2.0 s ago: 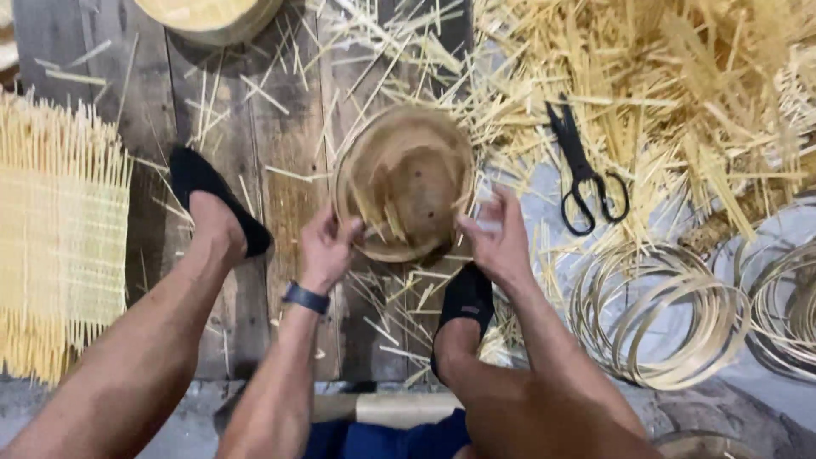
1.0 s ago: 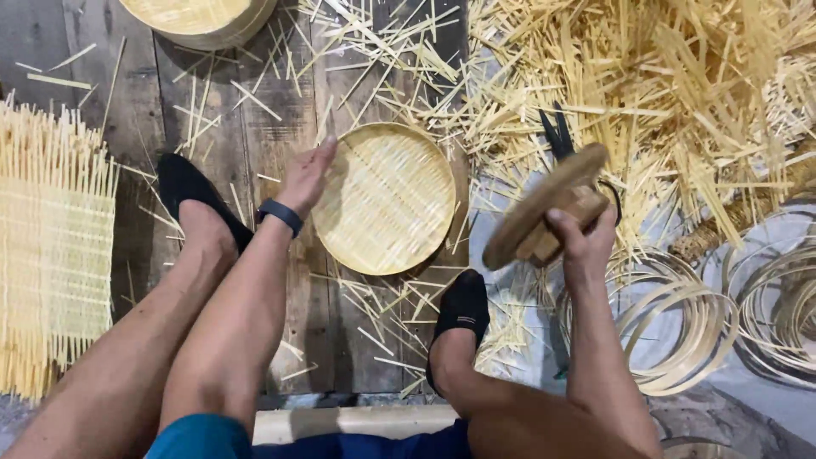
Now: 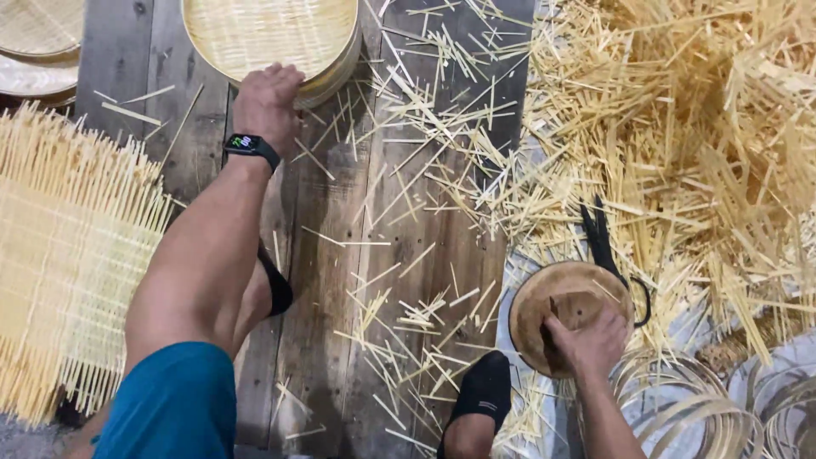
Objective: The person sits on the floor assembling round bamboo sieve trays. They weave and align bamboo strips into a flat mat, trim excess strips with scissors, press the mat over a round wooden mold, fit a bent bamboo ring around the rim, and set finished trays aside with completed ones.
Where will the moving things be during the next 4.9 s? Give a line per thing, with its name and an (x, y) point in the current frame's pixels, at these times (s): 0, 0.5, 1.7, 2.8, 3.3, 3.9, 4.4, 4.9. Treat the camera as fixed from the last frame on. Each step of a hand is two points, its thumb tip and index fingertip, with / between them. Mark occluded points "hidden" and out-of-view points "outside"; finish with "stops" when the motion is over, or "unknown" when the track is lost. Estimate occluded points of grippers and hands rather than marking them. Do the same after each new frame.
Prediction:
round wooden mold with handle: (571, 317) (567, 319) (436, 256) hidden hidden hidden hidden hidden
round woven bamboo tray: (270, 18) (273, 22) (267, 43) stops
woven bamboo mat: (61, 261) (61, 261) outside (449, 259) (436, 265) (426, 269) (435, 292) (441, 341)
bent bamboo ring: hidden hidden hidden hidden hidden hidden (691, 436) (725, 439)
left hand: (282, 99)/(298, 78) (288, 111)/(304, 82) (16, 234)/(29, 246) (399, 274)/(366, 241) (401, 276)/(367, 242) (420, 332)/(418, 337) (426, 334)/(424, 335) (454, 361)/(453, 377)
right hand: (549, 320)/(606, 306) (549, 323)/(597, 311) (504, 296)/(496, 297) (503, 285)/(514, 265) (486, 292)/(507, 269) (431, 236)/(451, 183) (647, 394)/(710, 413) (679, 438)/(676, 436)

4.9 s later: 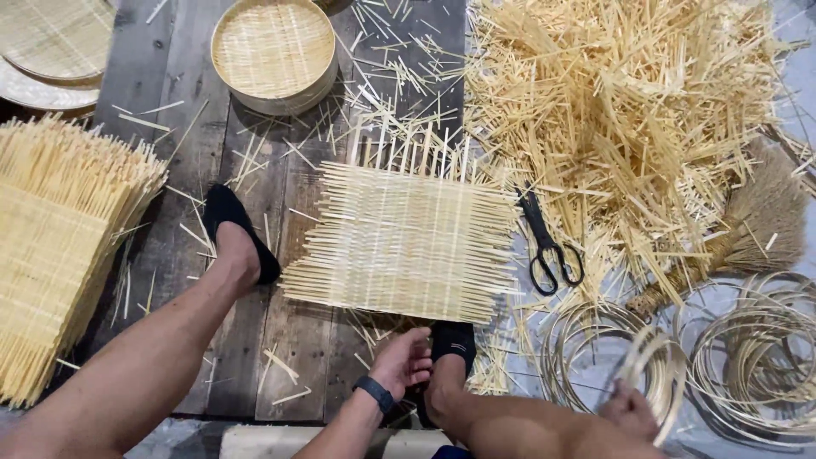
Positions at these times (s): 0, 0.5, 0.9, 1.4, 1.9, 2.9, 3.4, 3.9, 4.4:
bent bamboo ring: (650, 382) (657, 376) (665, 391) (782, 324) (474, 237) (506, 304) (450, 176) (427, 250) (406, 237)
left hand: (421, 327)/(421, 342) (444, 327)/(440, 333) (451, 333)/(448, 337) (459, 333)/(457, 334) (371, 198)/(390, 209) (427, 162)/(430, 233) (335, 159)/(361, 174) (371, 158)/(359, 186) (345, 221)/(343, 216)
right hand: (617, 389)/(616, 392) (637, 395)/(633, 397) (640, 410)/(637, 414) (757, 359)/(748, 363) (592, 219)/(557, 226) (449, 224)/(467, 226) (589, 129)/(536, 149) (500, 197)/(486, 220) (467, 240)/(473, 232)

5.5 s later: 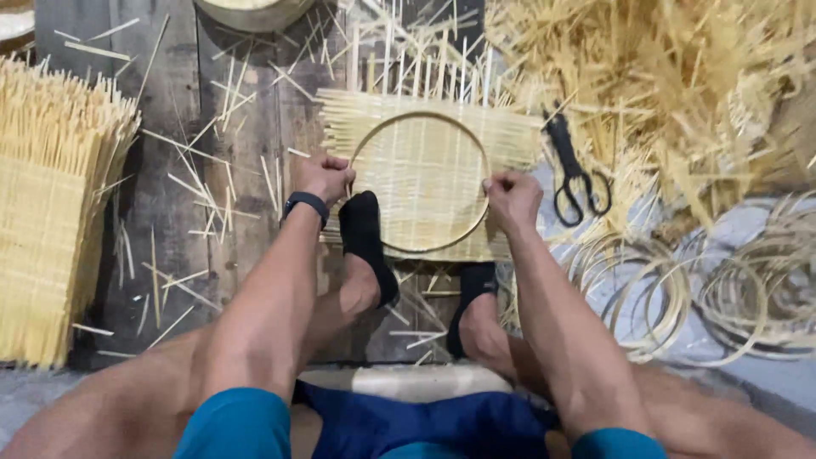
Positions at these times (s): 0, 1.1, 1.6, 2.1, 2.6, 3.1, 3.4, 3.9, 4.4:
round wooden mold with handle: hidden hidden hidden hidden hidden hidden hidden (427, 162) (406, 168)
woven bamboo mat: (420, 179) (434, 175) (428, 171) (421, 178) (418, 195) (411, 183) (425, 191) (448, 154) (425, 152)
bent bamboo ring: (418, 182) (433, 200) (428, 196) (421, 198) (419, 212) (412, 201) (421, 201) (427, 162) (406, 168)
black scissors: (571, 168) (571, 168) (571, 168) (571, 168) (571, 168) (571, 168) (571, 168) (579, 171) (550, 178)
left hand: (352, 173)/(345, 167) (432, 133)/(432, 126) (432, 123)/(426, 119) (423, 123)/(423, 119) (425, 126)/(414, 141) (391, 120)/(380, 142) (423, 150)/(398, 130) (413, 204)/(431, 190) (431, 207)/(442, 155)
right hand: (487, 181)/(494, 180) (387, 262)/(391, 211) (386, 253)/(390, 202) (401, 216)/(400, 193) (450, 131)/(444, 136) (449, 137)/(445, 137) (519, 163)/(519, 155) (577, 211)/(576, 212) (549, 207)/(570, 192)

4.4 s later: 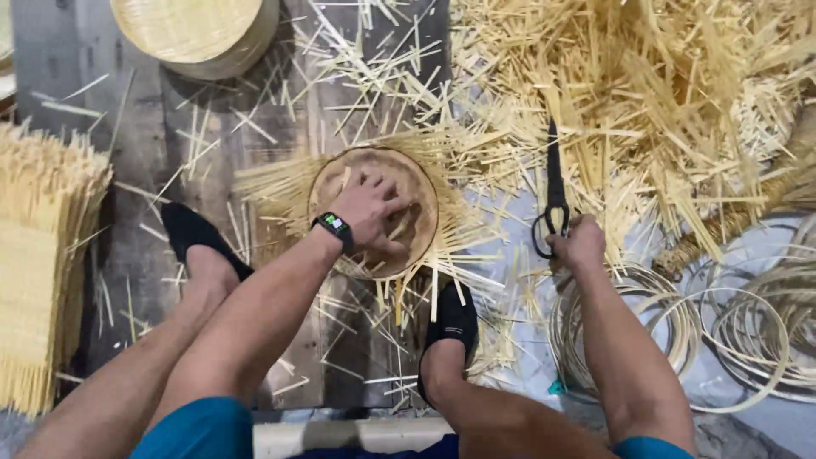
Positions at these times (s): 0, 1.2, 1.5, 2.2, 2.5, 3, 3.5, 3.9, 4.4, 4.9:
round wooden mold with handle: (374, 212) (389, 218) (389, 220) (391, 219) (390, 229) (389, 236) (397, 239) (391, 241) stops
woven bamboo mat: (374, 209) (388, 213) (388, 216) (388, 217) (388, 226) (387, 232) (395, 235) (390, 237) stops
bent bamboo ring: (374, 212) (389, 218) (389, 220) (391, 219) (390, 229) (389, 236) (397, 239) (391, 241) stops
black scissors: (556, 198) (494, 260) (495, 228) (462, 186) (472, 196) (455, 189) (450, 189) (447, 194) (449, 190) (464, 187)
left hand: (401, 253)/(414, 195) (428, 214)/(384, 178) (431, 220)/(389, 179) (432, 237)/(398, 192) (428, 250)/(409, 200) (414, 265)/(418, 216) (432, 264)/(427, 231) (410, 280)/(415, 252) (408, 259)/(376, 201) (397, 263)/(398, 224)
right hand: (551, 234)/(575, 216) (483, 278)/(503, 293) (502, 249)/(518, 248) (491, 214)/(508, 194) (494, 212)/(515, 193) (482, 210)/(505, 190) (501, 185)/(509, 189) (492, 194)/(503, 194) (488, 198)/(500, 194) (482, 192)/(510, 195)

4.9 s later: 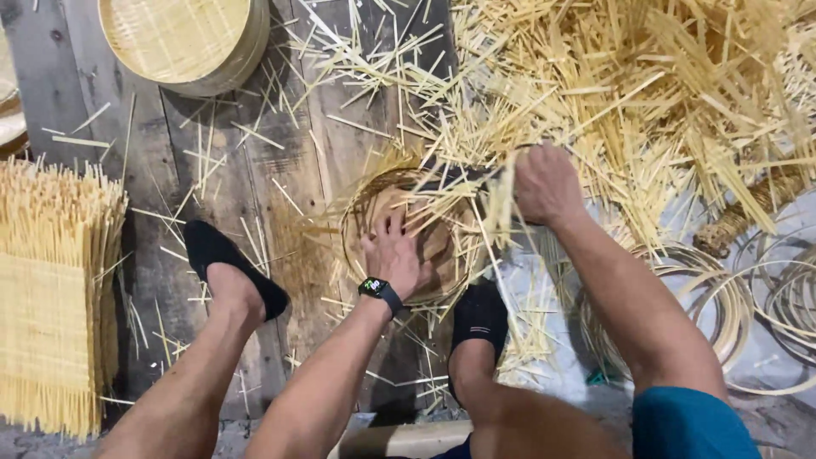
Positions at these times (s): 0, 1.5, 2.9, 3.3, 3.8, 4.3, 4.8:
black scissors: (482, 177) (466, 173) (504, 165) (576, 265) (722, 86) (589, 211) (556, 221)
heap of bamboo offcuts: (644, 87) (644, 87) (644, 87) (644, 87) outside outside outside
left hand: (422, 262)/(418, 223) (436, 248)/(383, 190) (406, 284)/(443, 218) (420, 282)/(446, 215) (427, 279)/(458, 212) (406, 177)/(396, 167) (419, 184)/(408, 180)
right hand: (500, 180)/(531, 181) (507, 190)/(519, 171) (530, 187)/(537, 173) (595, 292)/(604, 291) (704, 105)/(746, 120) (564, 243)/(575, 249) (469, 242)/(470, 237)

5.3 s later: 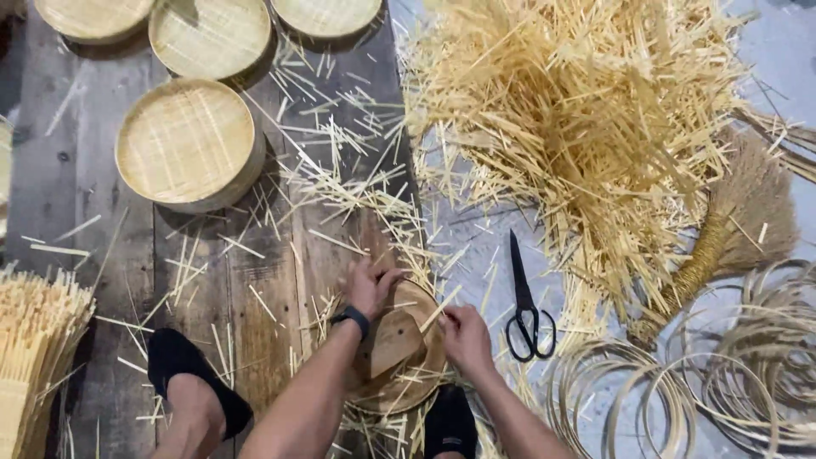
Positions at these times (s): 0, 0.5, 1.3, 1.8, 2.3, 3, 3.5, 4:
round wooden mold with handle: (386, 344) (378, 337) (377, 313) (376, 313) (397, 297) (501, 281) (497, 301) (500, 310)
woven bamboo mat: (386, 344) (379, 337) (377, 315) (375, 313) (386, 292) (331, 279) (341, 270) (217, 145)
bent bamboo ring: (386, 344) (379, 337) (377, 315) (375, 313) (386, 292) (331, 279) (341, 270) (217, 145)
left hand: (398, 273)/(385, 271) (327, 304)/(323, 304) (333, 353)/(339, 355) (355, 368)/(354, 371) (362, 311)/(349, 274) (284, 330)/(297, 321) (300, 350)/(327, 330) (213, 213)/(235, 202)
right hand: (443, 319)/(446, 310) (438, 332)/(438, 339) (435, 335)/(431, 344) (427, 348)/(424, 339) (384, 339)/(431, 282) (501, 300)/(531, 263) (472, 320)/(513, 270) (475, 327)/(515, 278)

